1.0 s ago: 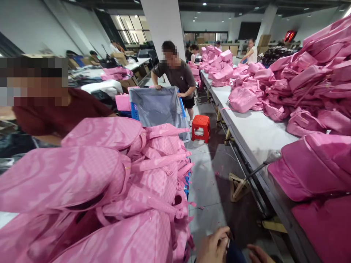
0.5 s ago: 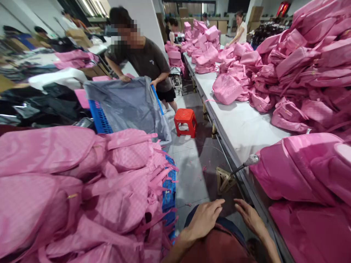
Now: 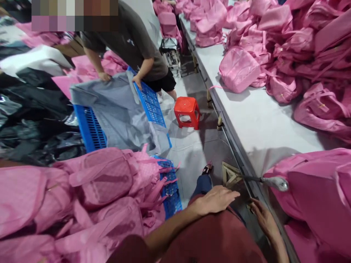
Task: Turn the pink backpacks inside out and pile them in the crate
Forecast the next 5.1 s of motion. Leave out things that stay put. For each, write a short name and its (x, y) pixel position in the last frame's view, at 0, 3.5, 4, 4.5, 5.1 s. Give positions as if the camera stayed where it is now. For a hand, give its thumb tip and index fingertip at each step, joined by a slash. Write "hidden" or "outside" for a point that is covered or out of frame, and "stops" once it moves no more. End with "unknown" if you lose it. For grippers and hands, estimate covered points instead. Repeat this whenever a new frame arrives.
left hand: (233, 201)/(238, 197) (196, 165)/(195, 163) (193, 164)/(193, 164) (200, 162)/(201, 163) (201, 161)/(205, 164)

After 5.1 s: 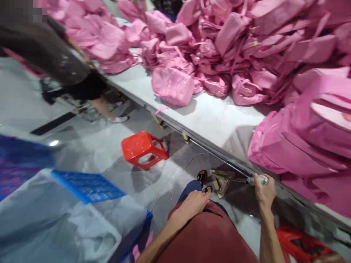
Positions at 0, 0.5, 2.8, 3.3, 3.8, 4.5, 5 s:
pink backpack with pale front flap and red label: (328, 111) (328, 111) (328, 111) (328, 111) (328, 111) (337, 84) (258, 109)
left hand: (206, 200)/(210, 197) (218, 190)/(222, 192) unknown
right hand: (257, 174)/(261, 176) (259, 171)/(261, 172) (249, 174)/(251, 181) (255, 185)/(258, 189) (320, 143)/(346, 138) outside (291, 69)/(292, 79)

